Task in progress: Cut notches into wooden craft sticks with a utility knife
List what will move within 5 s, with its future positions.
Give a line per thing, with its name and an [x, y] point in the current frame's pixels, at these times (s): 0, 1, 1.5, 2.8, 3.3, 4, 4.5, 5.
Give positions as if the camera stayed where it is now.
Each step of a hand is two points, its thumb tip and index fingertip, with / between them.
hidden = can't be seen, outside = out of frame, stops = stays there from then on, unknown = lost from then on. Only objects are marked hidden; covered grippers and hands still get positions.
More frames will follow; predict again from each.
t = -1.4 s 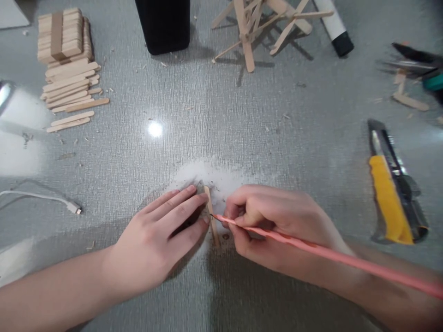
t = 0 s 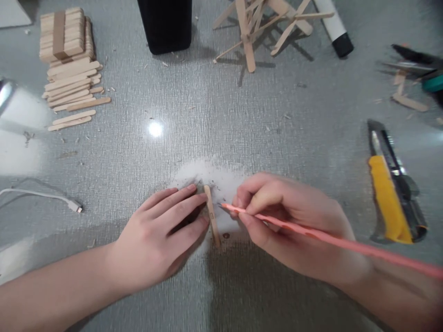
pink pencil: [311, 233] [245, 231] [251, 236] [251, 243] [254, 247] [311, 242] [288, 250] [242, 247]
wooden craft stick with pencil marks: [213, 217] [211, 213] [209, 221] [194, 206] [204, 215] [204, 215] [202, 232] [196, 213]
small clear triangular ruler: [199, 184] [187, 227] [181, 250] [175, 257] [181, 197] [163, 207] [152, 194] [149, 193]
left hand: [198, 229]/[212, 220] [201, 265]/[204, 251] [191, 297]/[199, 261] [192, 318]/[200, 271] [187, 233]/[195, 220] [181, 246]/[187, 231] [176, 221]/[172, 210] [178, 224]/[176, 207]
right hand: [242, 208]/[248, 222] [225, 205]/[221, 207] [232, 203]/[226, 207] [223, 206]/[221, 215] [224, 209]/[220, 217] [256, 195]/[245, 196] [236, 206]/[230, 207] [225, 212]/[210, 215]

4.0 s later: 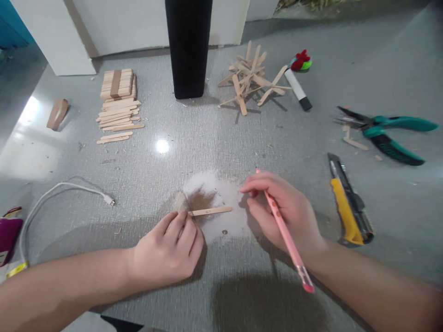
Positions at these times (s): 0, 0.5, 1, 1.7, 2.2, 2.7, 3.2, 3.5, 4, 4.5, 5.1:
pink pencil: [282, 226] [270, 238] [238, 242] [251, 213] [243, 180] [233, 155] stops
wooden craft stick with pencil marks: [211, 211] [209, 225] [204, 211] [203, 204] stops
yellow and black utility knife: [349, 201] [349, 201] [349, 201] [349, 201] [349, 201] [329, 193] [320, 192] [320, 193] [321, 194] [322, 196] [318, 192]
small clear triangular ruler: [181, 202] [173, 192] [171, 191] [167, 197] stops
left hand: [192, 234]/[197, 225] [189, 216]/[186, 208] [189, 219]/[189, 207] outside unknown
right hand: [250, 199]/[241, 197] [235, 206]/[230, 205] [226, 212]/[215, 215] [229, 189]/[234, 177] [245, 164]/[252, 151] [322, 171]/[338, 161] [300, 184]/[308, 176] [301, 185]/[308, 179] [301, 185]/[310, 180] [301, 186]/[313, 184] [297, 183]/[312, 184]

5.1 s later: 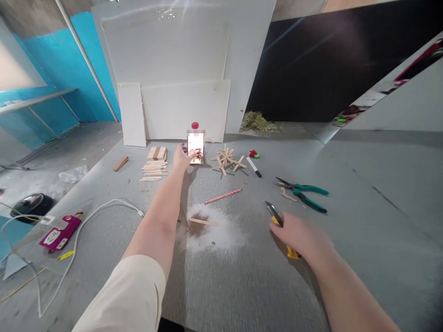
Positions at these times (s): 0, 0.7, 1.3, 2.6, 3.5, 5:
yellow and black utility knife: [280, 228] [281, 229] [273, 222] [261, 210] stops
left hand: [193, 148]/[189, 146] [190, 151]/[187, 149] [191, 217]/[191, 208] [201, 170]/[200, 162] [198, 151]/[191, 139] [203, 157]/[203, 150]
right hand: [271, 224]/[283, 227] [271, 223]/[284, 228] [265, 218]/[275, 218] [257, 209]/[268, 211] stops

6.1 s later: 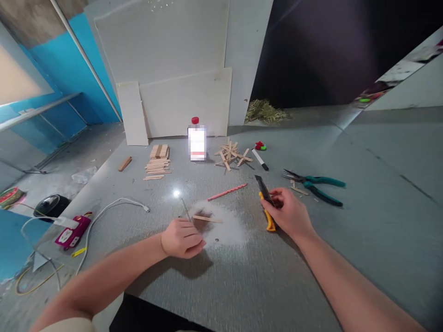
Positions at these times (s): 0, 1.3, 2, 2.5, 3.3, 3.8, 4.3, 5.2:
wooden craft stick with pencil marks: [207, 219] [214, 233] [218, 227] [217, 228] [217, 228] [215, 229] [211, 225] [211, 225]
yellow and black utility knife: [267, 203] [274, 202] [271, 221] [276, 233] [262, 223] [270, 209] stops
black smartphone: [197, 143] [197, 143] [197, 143] [197, 143] [197, 143] [197, 143] [201, 145] [188, 160]
white charging cable: [102, 211] [102, 211] [102, 211] [102, 211] [102, 211] [102, 211] [107, 211] [122, 216]
left hand: [208, 253]/[200, 246] [206, 229]/[208, 229] [204, 229]/[211, 222] [205, 229]/[213, 221] [203, 229]/[212, 221] [205, 229]/[212, 223] [149, 210]/[150, 211] [173, 180]/[172, 180]
right hand: [260, 198]/[270, 195] [274, 195]/[273, 188] [255, 210]/[258, 206] [255, 215]/[255, 216] [267, 214]/[253, 205] [236, 177]/[233, 168] [203, 140]/[206, 138] [190, 153]/[188, 151]

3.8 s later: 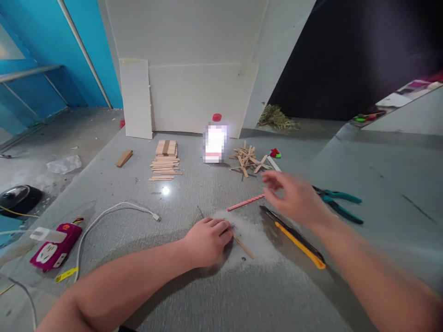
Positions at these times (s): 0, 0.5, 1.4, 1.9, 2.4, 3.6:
black smartphone: [215, 144] [216, 144] [213, 162] [223, 168] [226, 169] [207, 159]
white charging cable: [99, 215] [102, 217] [125, 227] [128, 231] hidden [140, 187]
left hand: [229, 244]/[235, 236] [158, 218]/[159, 220] [193, 185]/[189, 183] [199, 190]/[194, 188] unknown
right hand: [264, 186]/[260, 175] [218, 139]/[220, 138] [216, 153]/[210, 151] [222, 165]/[223, 155] [224, 164]/[222, 155] [218, 153]/[218, 152]

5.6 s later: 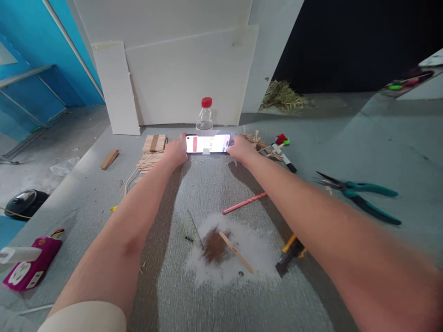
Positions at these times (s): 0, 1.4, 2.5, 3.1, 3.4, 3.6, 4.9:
wooden craft stick with pencil marks: [236, 252] [241, 253] [239, 242] [235, 238] stops
yellow and black utility knife: [292, 251] [325, 232] hidden [302, 262] [304, 264] [304, 267] [301, 273]
white charging cable: [129, 180] [122, 206] stops
left hand: [190, 149]/[186, 142] [234, 274]/[232, 242] [234, 265]/[234, 235] [229, 250]/[231, 231] stops
right hand: [221, 147]/[225, 143] [327, 248]/[324, 240] unknown

